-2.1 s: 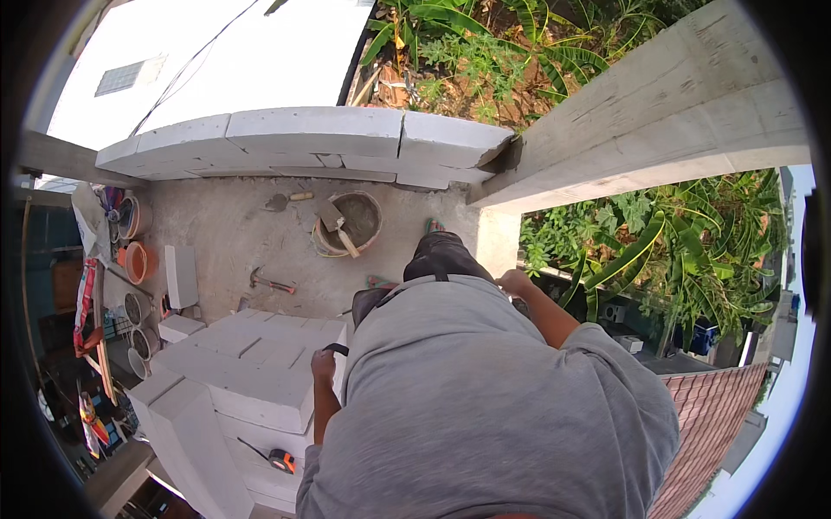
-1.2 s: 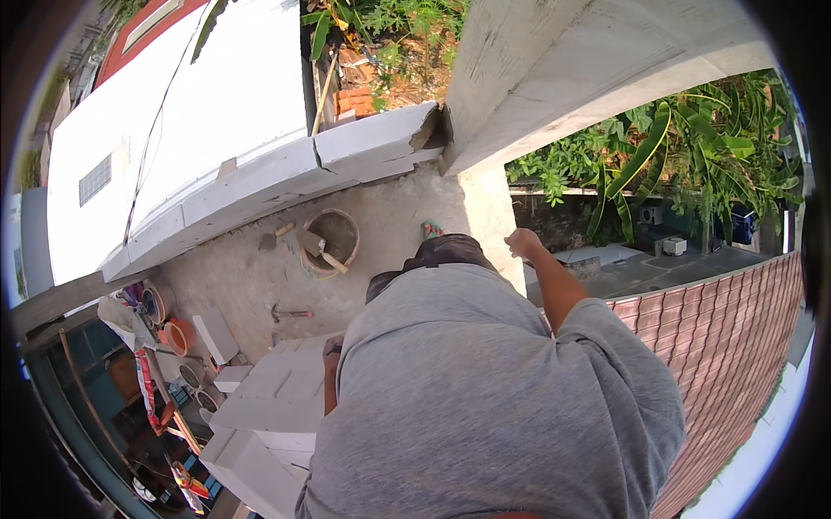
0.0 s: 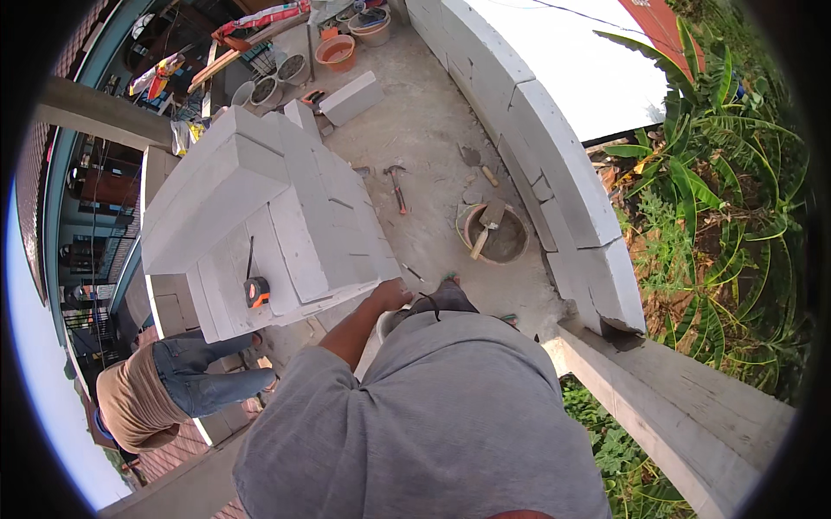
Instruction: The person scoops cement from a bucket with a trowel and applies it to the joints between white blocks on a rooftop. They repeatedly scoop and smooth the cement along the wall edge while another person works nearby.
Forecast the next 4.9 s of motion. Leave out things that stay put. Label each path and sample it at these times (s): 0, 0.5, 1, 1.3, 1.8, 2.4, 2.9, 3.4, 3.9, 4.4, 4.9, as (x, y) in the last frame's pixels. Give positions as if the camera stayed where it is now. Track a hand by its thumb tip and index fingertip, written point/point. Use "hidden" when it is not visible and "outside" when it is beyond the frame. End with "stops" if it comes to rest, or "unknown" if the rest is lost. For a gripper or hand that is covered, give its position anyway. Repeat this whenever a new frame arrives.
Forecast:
left hand: (414, 297)/(404, 291) (407, 312)/(403, 317) (407, 346)/(402, 352) (394, 321)/(399, 327) (376, 247)/(387, 264) (383, 207)/(386, 225) (369, 160)/(370, 173) (362, 127)/(369, 141) (323, 93)/(332, 104) (343, 88)/(359, 92) (338, 46)/(346, 53)
right hand: (541, 383)/(541, 389) (545, 295)/(546, 301) (558, 293)/(561, 296) (554, 315)/(559, 317) (538, 257)/(538, 263) (510, 188)/(517, 189) (462, 68)/(468, 70) (415, 54)/(424, 54) (356, 21)/(361, 22) (337, 40)/(340, 40) (330, 44)/(332, 46)

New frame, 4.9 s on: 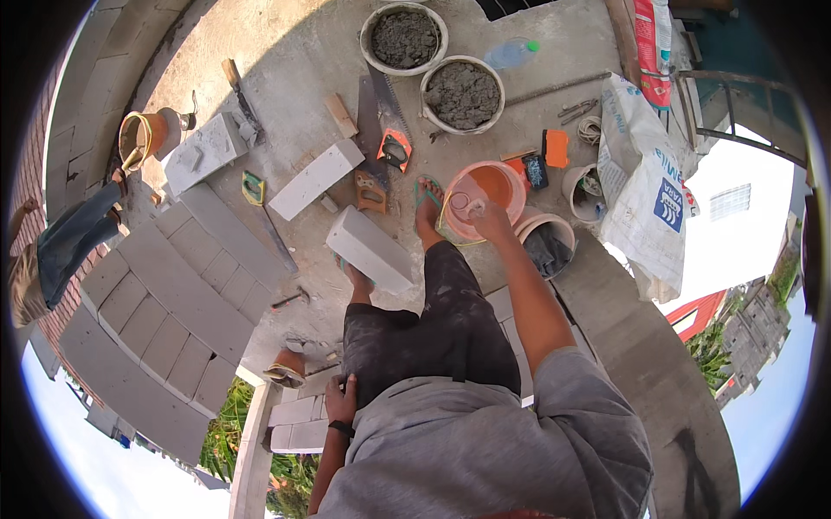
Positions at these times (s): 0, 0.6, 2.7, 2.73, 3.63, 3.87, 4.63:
clear plastic cup: (460, 202) (474, 191) (473, 127) (473, 129) (469, 123) (481, 166) (454, 192)
left hand: (353, 376)/(345, 378) (355, 383)/(346, 387) (361, 378)/(351, 382) (361, 378)/(351, 382) (360, 378)/(350, 382) (361, 376)/(352, 382) (369, 371)/(359, 380)
right hand: (470, 212)/(473, 207) (460, 194)/(457, 201) (484, 125)/(491, 127) (485, 128)/(492, 129) (483, 133)/(489, 129) (496, 185)/(500, 179) (435, 116)/(441, 107)

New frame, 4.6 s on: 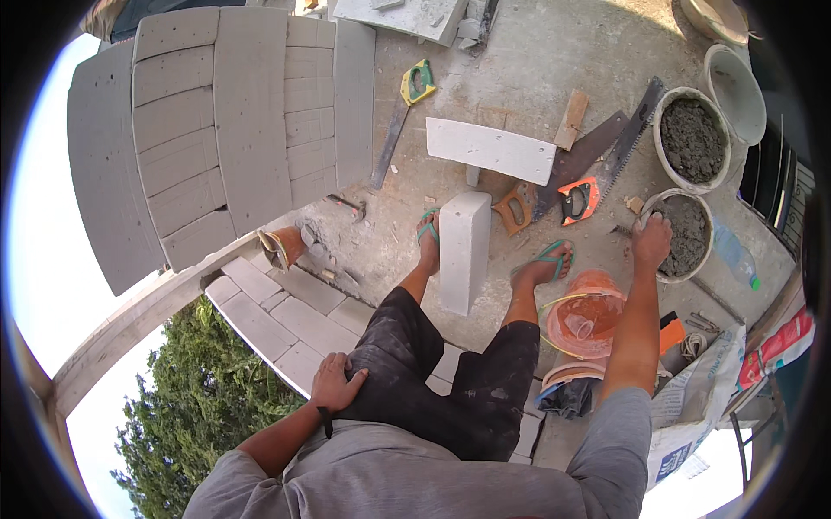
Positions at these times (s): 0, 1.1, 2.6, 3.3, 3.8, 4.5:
second bucket full of mortar: (692, 139) (692, 139) (692, 139) (690, 164) (679, 157) (679, 157)
left hand: (364, 373)/(346, 369) (356, 362)/(340, 365) (362, 360)/(345, 364) (364, 361)/(347, 367) (366, 358)/(350, 366) (361, 352)/(344, 359)
right hand: (641, 225)/(653, 225) (693, 260)/(685, 267) (668, 266)/(670, 271) (728, 179)/(724, 181) (707, 191)/(716, 181) (705, 267)/(722, 273)

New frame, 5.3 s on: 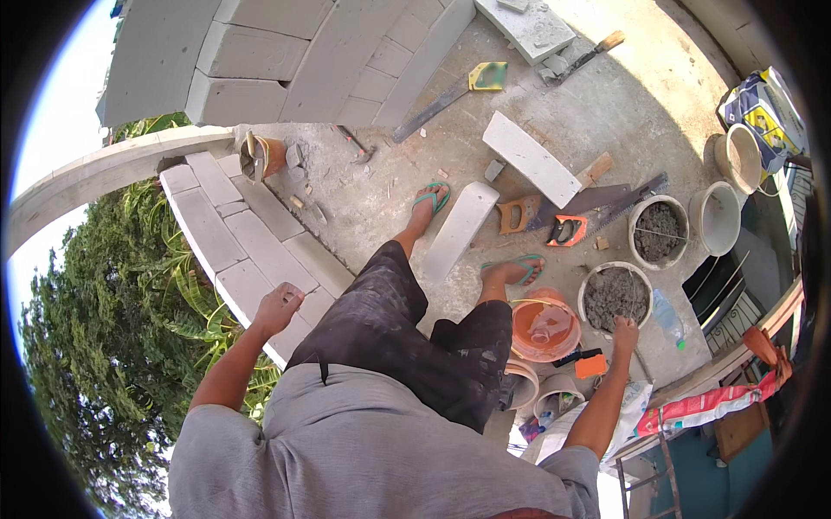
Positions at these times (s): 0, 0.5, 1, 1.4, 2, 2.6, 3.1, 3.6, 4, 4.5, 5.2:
wide bucket full of mortar: (615, 300) (529, 283) (355, 228) (236, 177) (203, 121) (214, 78) (254, 54) stops
pointed trowel with wooden handle: (313, 209) (313, 209) (313, 209) (313, 209) (313, 209) (313, 209) (313, 209) (313, 209) (313, 209) (296, 197) (250, 60)
left hand: (303, 298)/(297, 299) (260, 324)/(255, 324) (223, 314)/(218, 313) (220, 357)/(220, 361) (207, 290)/(208, 292) (202, 235)/(210, 240) (182, 221)/(192, 231) (212, 181)/(230, 205) (238, 197)/(245, 228) (241, 210)/(249, 235) (210, 159)/(217, 170)
right hand: (618, 316)/(620, 327) (527, 306)/(533, 320) (348, 235)/(356, 245) (223, 180)/(232, 179) (192, 133)/(199, 126) (208, 79)/(214, 73) (250, 55)/(255, 49) (244, 130)/(250, 128) (303, 196)/(303, 199) (297, 194)/(298, 194) (245, 75)/(256, 71)

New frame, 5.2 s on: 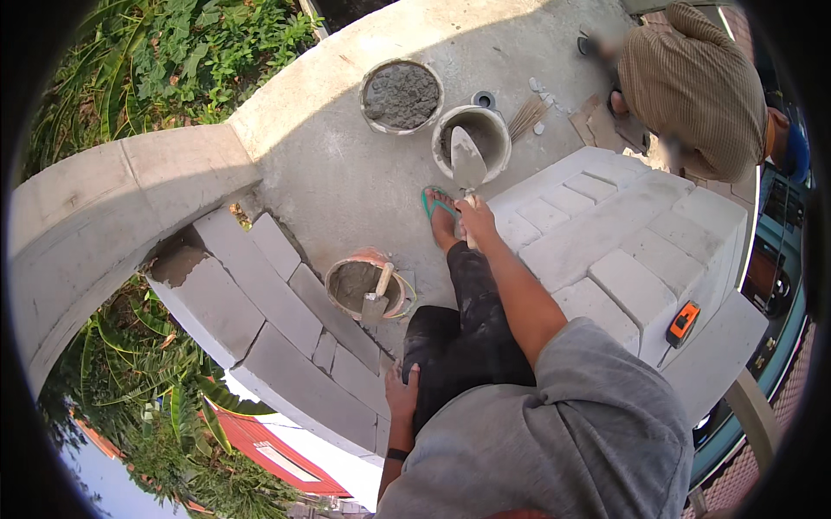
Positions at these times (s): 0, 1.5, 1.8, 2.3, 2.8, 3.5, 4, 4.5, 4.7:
pointed trowel with wooden handle: (469, 175) (408, 117) (411, 119) (417, 118) (420, 122) (458, 173) (472, 140) (401, 115) (406, 118)
left hand: (417, 368)/(397, 362) (316, 256)/(294, 228) (321, 254)/(296, 227) (321, 255)/(297, 227) (323, 254)/(298, 226) (327, 259)/(305, 227) (327, 260)/(305, 229) (322, 258)/(298, 230) (320, 256)/(297, 228)
right hand: (459, 208)/(467, 205) (400, 119)/(411, 129) (404, 123)/(412, 131) (412, 120)/(420, 130) (420, 128)/(431, 132) (458, 192)/(459, 204) (462, 160)/(468, 171) (398, 122)/(408, 133) (403, 124)/(411, 135)

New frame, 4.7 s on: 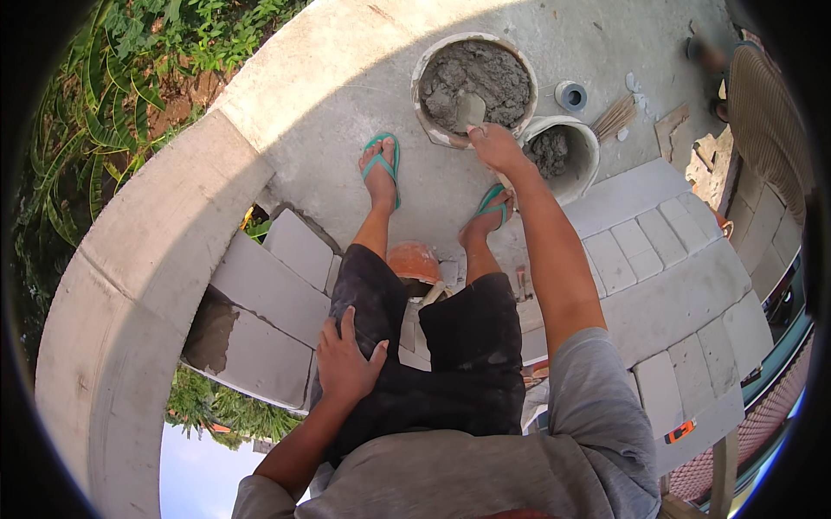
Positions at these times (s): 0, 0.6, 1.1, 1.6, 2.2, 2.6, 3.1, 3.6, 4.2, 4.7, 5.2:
pointed trowel with wooden handle: (471, 117) (477, 127) (562, 206) (548, 173) (565, 210) (556, 172) (547, 167) (539, 197) (538, 202) (522, 194) (523, 209)
small white bucket: (558, 158) (558, 158) (558, 158) (558, 158) (544, 161) (545, 163) (537, 165) (529, 178) stops
left hand: (382, 346)/(347, 310) (383, 345)/(350, 309) (387, 345)/(357, 307) (391, 327)/(368, 298) (493, 169)/(475, 154) (506, 162)/(494, 153) (494, 192)/(484, 190) (483, 183)/(477, 174) (487, 184)/(476, 179) (486, 182)/(476, 183) (487, 186)/(476, 188)
right hand: (470, 131)/(477, 141) (489, 147)/(491, 162) (557, 233)/(554, 240) (532, 200)/(538, 206) (546, 221)/(546, 230) (536, 187)/(536, 194) (549, 212)/(551, 208) (540, 210)/(549, 215) (549, 214)/(542, 223) (522, 233)/(529, 231) (512, 233)/(514, 237)

